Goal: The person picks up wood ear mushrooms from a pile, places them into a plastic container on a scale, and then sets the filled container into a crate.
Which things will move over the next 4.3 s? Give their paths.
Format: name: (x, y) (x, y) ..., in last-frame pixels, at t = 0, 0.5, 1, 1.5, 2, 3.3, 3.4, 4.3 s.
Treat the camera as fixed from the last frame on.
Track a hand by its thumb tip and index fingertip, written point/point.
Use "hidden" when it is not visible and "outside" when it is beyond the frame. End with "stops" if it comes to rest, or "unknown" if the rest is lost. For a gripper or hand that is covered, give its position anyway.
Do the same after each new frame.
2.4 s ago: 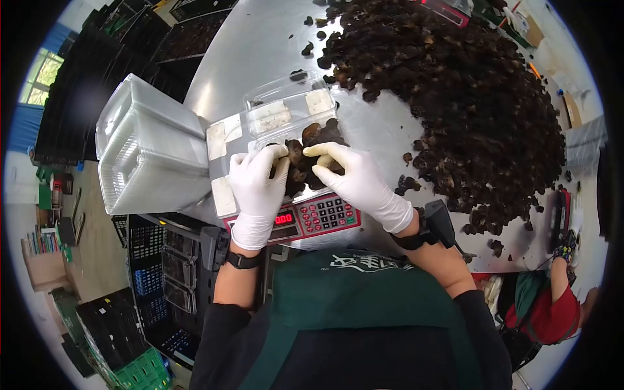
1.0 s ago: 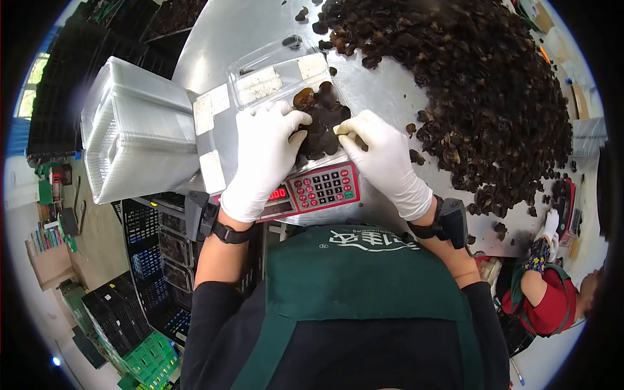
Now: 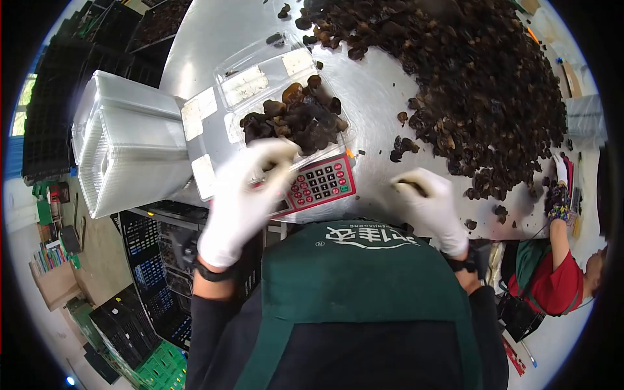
clear plastic clamshell container: (283, 109) (287, 107) (295, 125) (302, 119) (240, 150) (188, 302) stops
left hand: (286, 167)/(291, 154) (223, 83)/(204, 67) (228, 175)/(246, 130) (261, 168)/(242, 136) (187, 293)/(159, 250) (117, 173)/(101, 167) (106, 185)/(113, 187) (276, 176)/(285, 152)
right hand: (399, 186)/(399, 181) (423, 180)/(416, 161) (358, 152)/(336, 140) (353, 126)/(345, 110) (288, 190)/(277, 141) (389, 151)/(374, 141) (393, 159)/(380, 148) (327, 132)/(300, 128)

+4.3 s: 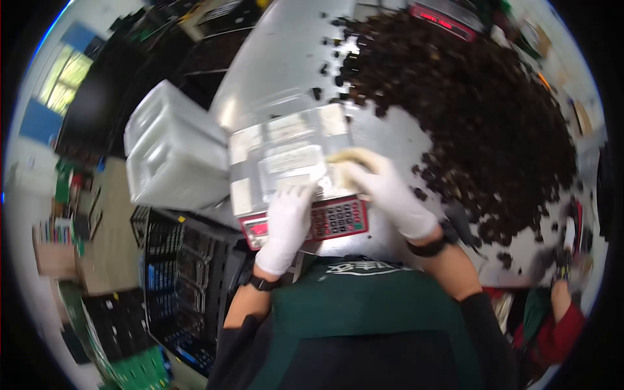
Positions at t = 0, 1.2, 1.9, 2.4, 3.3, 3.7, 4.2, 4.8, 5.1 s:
dark wood ear mushroom piece: hidden hidden (415, 160) (397, 192) (411, 200) (410, 220) hidden hidden hidden
brown wood ear mushroom piece: hidden hidden hidden hidden hidden hidden (457, 195) (399, 214) (426, 199)
left hand: (304, 202)/(314, 184) (323, 189)/(333, 172) (362, 178)/(376, 154) (391, 196)/(399, 184) (414, 212)/(416, 192) (410, 238)/(426, 199) (348, 205)/(354, 182) (392, 218)/(391, 212) (380, 212)/(382, 205)
right hand: (347, 166)/(328, 162) (465, 140)/(477, 121) (420, 166)/(416, 163) (406, 193)/(400, 194) (433, 188)/(418, 187) (423, 198)/(404, 194) (459, 191)/(459, 188) (409, 213)/(399, 210) (422, 199)/(420, 190)

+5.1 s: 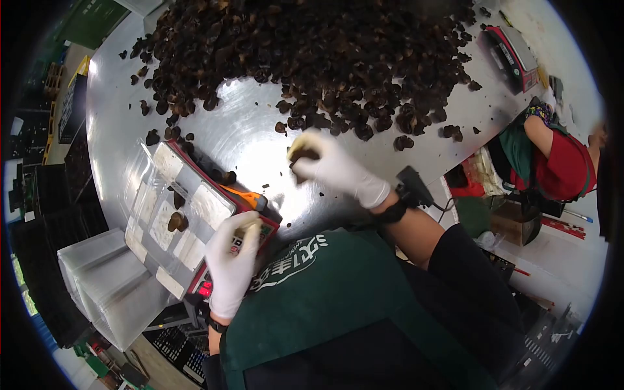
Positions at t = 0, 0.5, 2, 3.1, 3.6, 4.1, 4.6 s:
handful of wood ear mushrooms: hidden hidden (166, 237) (180, 213) stops
handful of wood ear mushrooms: hidden hidden hidden (310, 132) (297, 128) (296, 119) (157, 167)
left hand: (255, 226)/(252, 218) (191, 249)/(188, 236) (175, 249)/(145, 238) (175, 248)/(156, 231) (176, 248)/(159, 232) (177, 248)/(161, 232) (176, 249)/(137, 244)
right hand: (298, 164)/(290, 155) (331, 99)/(329, 94) (169, 246)/(146, 225) (312, 149)/(306, 120) (298, 130)/(300, 123) (286, 95)/(267, 118) (138, 174)/(143, 172)

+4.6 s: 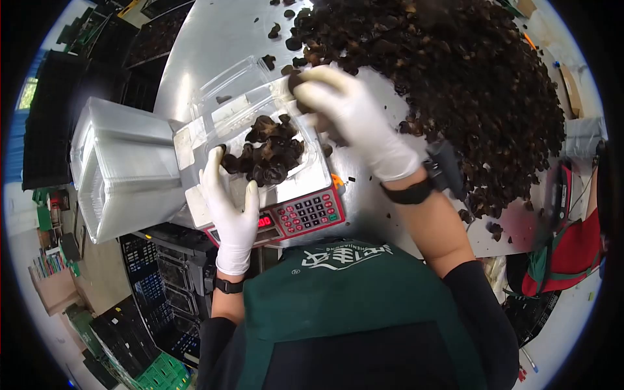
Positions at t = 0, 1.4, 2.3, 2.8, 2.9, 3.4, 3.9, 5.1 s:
handful of wood ear mushrooms: (310, 99) (269, 144) stops
small wood ear mushroom piece: hidden hidden hidden (451, 179) (464, 206) hidden hidden hidden
left hand: (251, 184)/(213, 152) (261, 167)/(252, 134) (253, 177)/(242, 141) (258, 177)/(251, 145) (257, 177)/(250, 146) (259, 171)/(253, 139) stops
right hand: (300, 91)/(293, 92) (376, 88)/(380, 83) (408, 131)/(407, 121) (455, 179)/(449, 176) (467, 206)/(463, 202) (448, 173)/(452, 150) (482, 196)/(479, 186) (412, 148)/(417, 148)

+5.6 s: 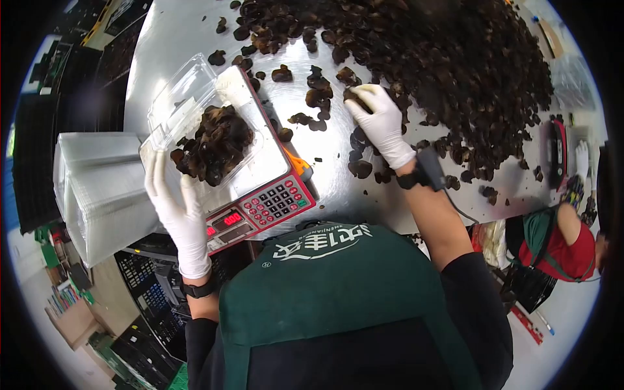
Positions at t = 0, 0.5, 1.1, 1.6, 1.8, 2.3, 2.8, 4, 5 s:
handful of wood ear mushrooms: (359, 101) (361, 101) (185, 165) (190, 156) (190, 156) hidden hidden hidden hidden
left hand: (185, 174)/(160, 151) (163, 199)/(139, 181) (168, 197)/(137, 179) (179, 188)/(148, 165) (130, 194)/(108, 179) (173, 153)/(168, 144) (170, 158)/(166, 152) (141, 143)/(134, 134) (172, 134)/(171, 125)
right hand: (349, 102)/(353, 91) (363, 80)/(348, 85) (185, 173)/(161, 151) (215, 97)/(190, 92) (218, 89)/(193, 76) (205, 118)/(179, 115) (194, 131)/(173, 129) (332, 101)/(313, 97) (300, 146)/(282, 113)

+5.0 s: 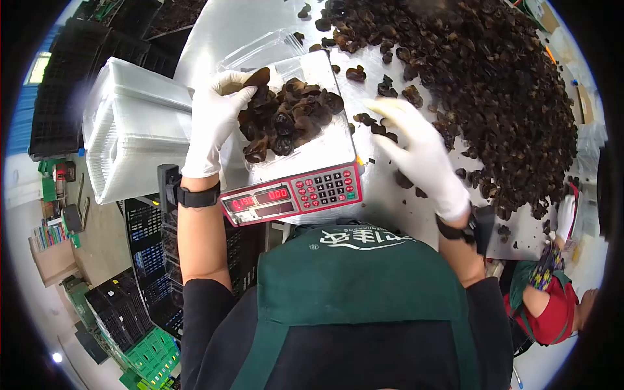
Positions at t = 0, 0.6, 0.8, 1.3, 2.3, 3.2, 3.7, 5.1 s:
clear plastic clamshell container: (283, 105) (283, 105) (283, 105) (283, 105) (283, 105) (284, 115) (285, 108) (203, 231)
large wood ear mushroom piece: (257, 88) (223, 82) (225, 88) (243, 97) (380, 150) (372, 123) (362, 139) (389, 202)
small dark wood ear mushroom piece: hidden (330, 91) (331, 94) (293, 101) hidden hidden hidden hidden
left hand: (252, 90)/(252, 82) (214, 91)/(206, 75) (216, 95)/(207, 78) (232, 107)/(224, 91) (229, 79)/(197, 62) (249, 180)/(245, 144) (252, 164)/(237, 136) (171, 220)/(163, 220)
right hand: (381, 139)/(375, 106) (337, 89)/(325, 83) (331, 101)/(324, 83) (305, 96)/(285, 93) (382, 125)/(362, 133) (355, 94)/(349, 100) (342, 115)/(346, 130) (375, 180)/(364, 183)

